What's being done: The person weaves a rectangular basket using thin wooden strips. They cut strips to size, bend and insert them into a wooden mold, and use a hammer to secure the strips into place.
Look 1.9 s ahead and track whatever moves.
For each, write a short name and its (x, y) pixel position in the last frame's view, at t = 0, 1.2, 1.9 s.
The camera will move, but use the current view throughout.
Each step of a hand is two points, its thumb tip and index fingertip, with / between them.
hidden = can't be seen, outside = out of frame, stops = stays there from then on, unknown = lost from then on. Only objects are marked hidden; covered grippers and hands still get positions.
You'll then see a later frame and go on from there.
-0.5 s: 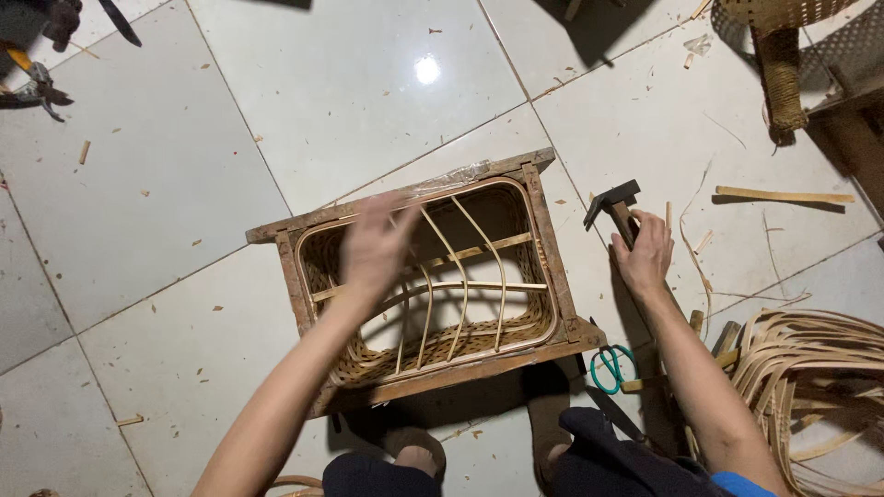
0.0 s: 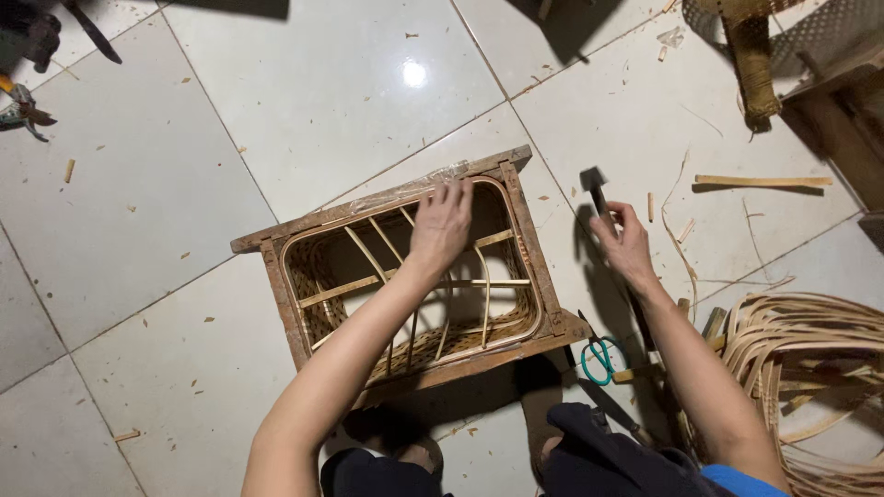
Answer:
black-headed hammer: (599, 202) (549, 238) (580, 345)
left hand: (454, 209)/(465, 174) (370, 230)/(391, 196) (318, 262)/(306, 228)
right hand: (591, 218)/(603, 206) (561, 265)/(559, 237) (594, 366)/(588, 336)

